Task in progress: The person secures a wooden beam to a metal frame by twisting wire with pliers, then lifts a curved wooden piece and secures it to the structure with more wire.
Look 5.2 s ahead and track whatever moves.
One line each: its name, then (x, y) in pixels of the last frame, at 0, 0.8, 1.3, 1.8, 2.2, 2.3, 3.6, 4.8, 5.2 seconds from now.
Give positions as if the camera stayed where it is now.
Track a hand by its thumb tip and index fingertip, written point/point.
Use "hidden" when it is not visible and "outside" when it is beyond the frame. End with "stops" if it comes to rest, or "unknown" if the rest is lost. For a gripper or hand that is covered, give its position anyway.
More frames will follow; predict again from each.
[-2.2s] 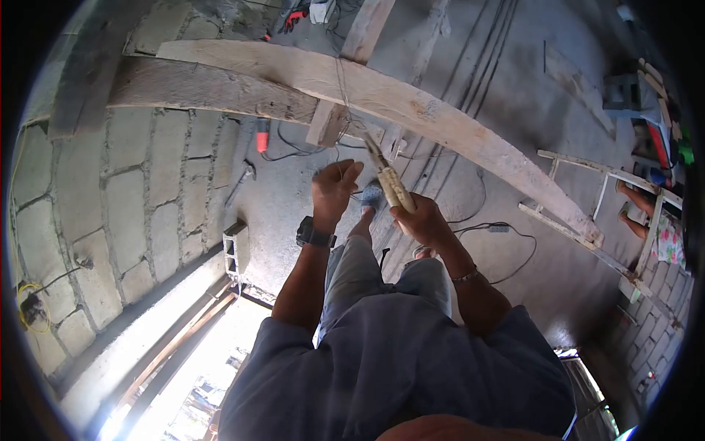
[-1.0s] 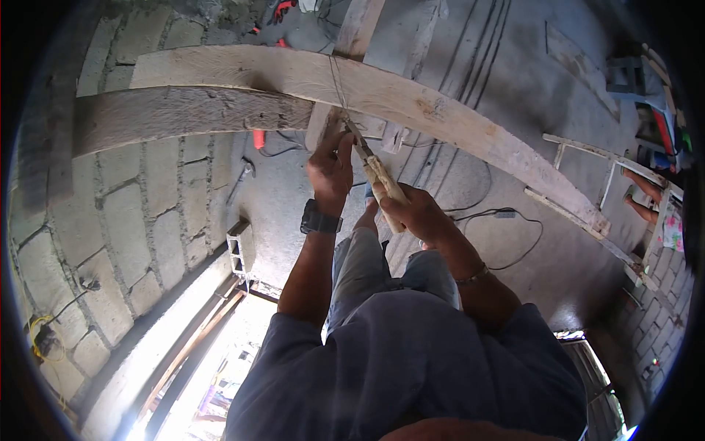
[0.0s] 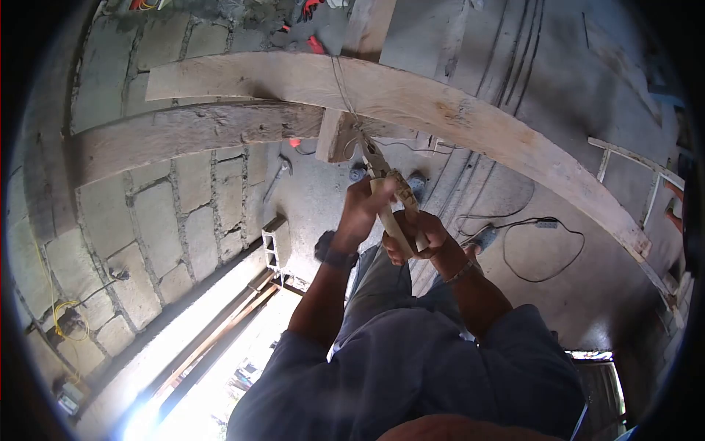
pliers with cream handles: (384, 182) (382, 181) (393, 184) (379, 180) (378, 175) (379, 175) (376, 182) (389, 186) (400, 179)
left hand: (387, 181)/(393, 183) (361, 155)/(390, 156) (388, 152)/(400, 164) (364, 166)/(394, 176) (349, 159)/(392, 166) (360, 159)/(402, 169) (371, 163)/(393, 164) (380, 162)/(404, 162) (391, 151)/(408, 154)
right hand: (412, 207)/(392, 232) (414, 203)/(402, 228) (389, 229)/(409, 195) (370, 229)/(377, 227) (412, 202)/(365, 210) (414, 201)/(365, 211) (371, 19)/(349, 67) (404, 224)/(421, 197) (407, 208)/(423, 185)

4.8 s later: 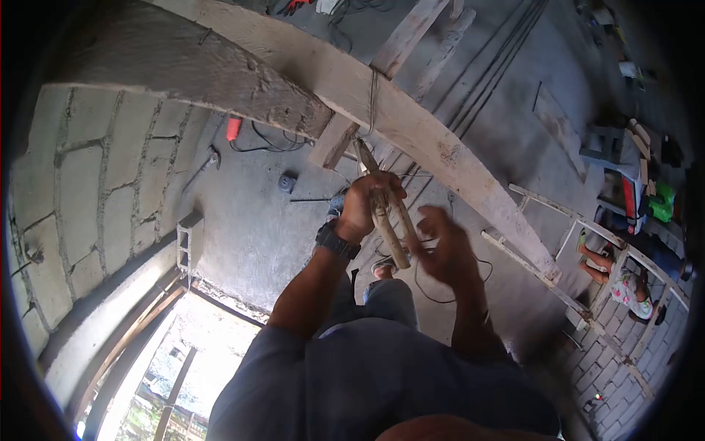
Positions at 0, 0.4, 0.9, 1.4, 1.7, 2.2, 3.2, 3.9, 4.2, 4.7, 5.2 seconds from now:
pliers with cream handles: (380, 202) (389, 197) (386, 202) (384, 195) (380, 187) (388, 195) (392, 230) (387, 208) (376, 228) (389, 199) (380, 185)
thin tie wire: (370, 127) (368, 128) (367, 135) (366, 131) (363, 124) (356, 119) (355, 118) (370, 128) stops
left hand: (378, 178)/(396, 183) (389, 171)/(400, 176) (331, 157)/(336, 175) (229, 175)/(249, 186) (350, 187)/(337, 164) (384, 158)/(383, 144) (382, 163)/(381, 145) (360, 219)/(354, 210) (354, 160)/(373, 158) (357, 150)/(366, 159) (355, 152)/(364, 154)
right hand: (406, 238)/(422, 216) (390, 224)/(406, 205) (388, 234)/(404, 220) (405, 221)/(365, 226) (402, 215)/(363, 222) (410, 216)/(365, 225) (393, 265)/(388, 259) (402, 244)/(406, 222) (383, 268)/(374, 265) (388, 236)/(398, 210) (378, 229)/(396, 199)

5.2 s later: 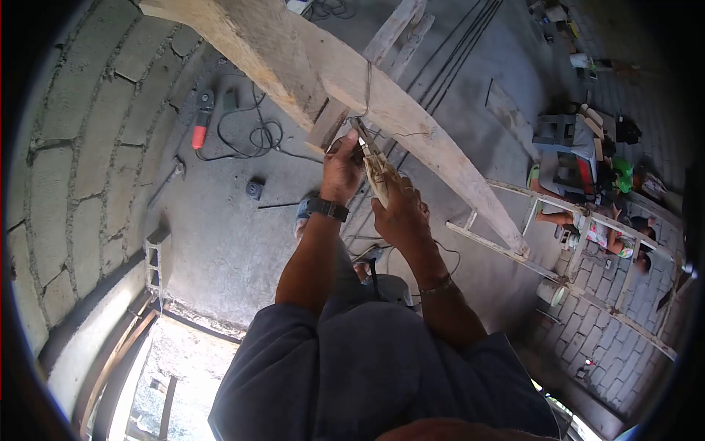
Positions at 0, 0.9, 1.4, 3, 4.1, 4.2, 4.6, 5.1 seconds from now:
pliers with cream handles: (374, 162) (371, 171) (370, 170) (384, 188) (385, 177) stops
thin tie wire: (365, 114) (363, 117) (362, 113) (332, 94) (330, 99) (336, 100) (357, 109) (359, 117)
left hand: (352, 132)/(359, 134) (331, 138)/(340, 157) (328, 138)/(337, 153) (353, 133)/(342, 124) (338, 135)/(340, 132) (348, 138)/(351, 135) (358, 132)/(360, 145) (356, 133)/(360, 142)
right hand: (377, 202)/(389, 174) (369, 209)/(374, 192) (377, 198)/(375, 208) (386, 237)/(384, 225) (386, 236)/(391, 217) (387, 236)/(391, 217) (389, 217)/(396, 192) (392, 217)/(400, 194)

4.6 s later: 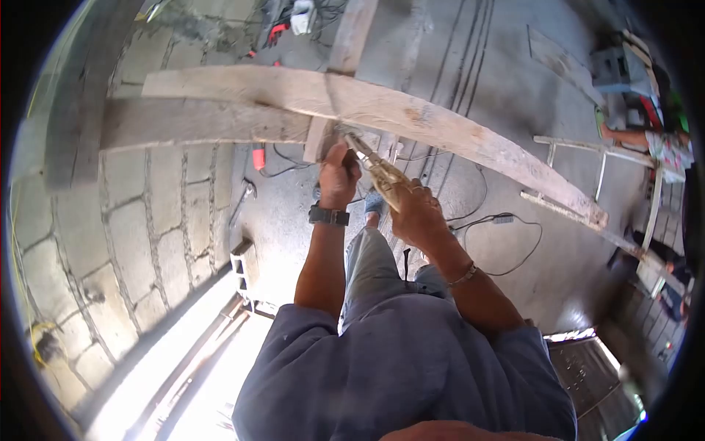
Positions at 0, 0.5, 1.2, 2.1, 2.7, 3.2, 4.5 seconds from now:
pliers with cream handles: (378, 170) (377, 171) (364, 161) (362, 164) (366, 164) (366, 170) (362, 164)
left hand: (342, 140)/(349, 150) (338, 142)/(348, 148) (339, 142)/(350, 149) (342, 146)/(350, 142) (334, 154)/(311, 162) (326, 149)/(311, 154) (324, 152)/(312, 154)
right hand: (393, 212)/(398, 185) (393, 212)/(398, 187) (382, 197)/(389, 176) (370, 201)/(382, 180) (384, 200)/(391, 187) (373, 198)/(380, 192) (392, 183)/(392, 201)

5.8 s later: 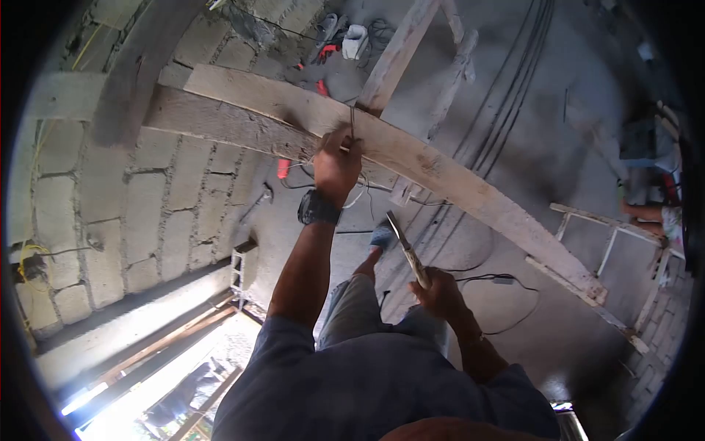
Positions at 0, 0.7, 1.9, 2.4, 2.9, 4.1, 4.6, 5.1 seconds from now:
pliers with cream handles: (409, 252) (377, 148) (425, 268) (427, 262) (393, 237) (392, 220) (438, 279) (472, 321)
thin tie wire: (352, 127) (345, 140) (354, 157) (352, 155) (355, 156) (355, 156) (353, 147) (353, 147)
left hand: (355, 143)/(352, 135) (350, 148)/(346, 142) (354, 182)/(369, 191) (356, 171)/(367, 164) (357, 180)/(364, 191) (364, 184)/(368, 195) (356, 167)/(358, 161) (365, 158)/(351, 161)
right hand: (413, 284)/(420, 280) (389, 176)/(412, 178) (423, 305)/(419, 302) (426, 299)/(422, 300) (394, 270)/(395, 257) (391, 250)/(401, 239) (433, 309)/(442, 296) (461, 345)/(468, 333)

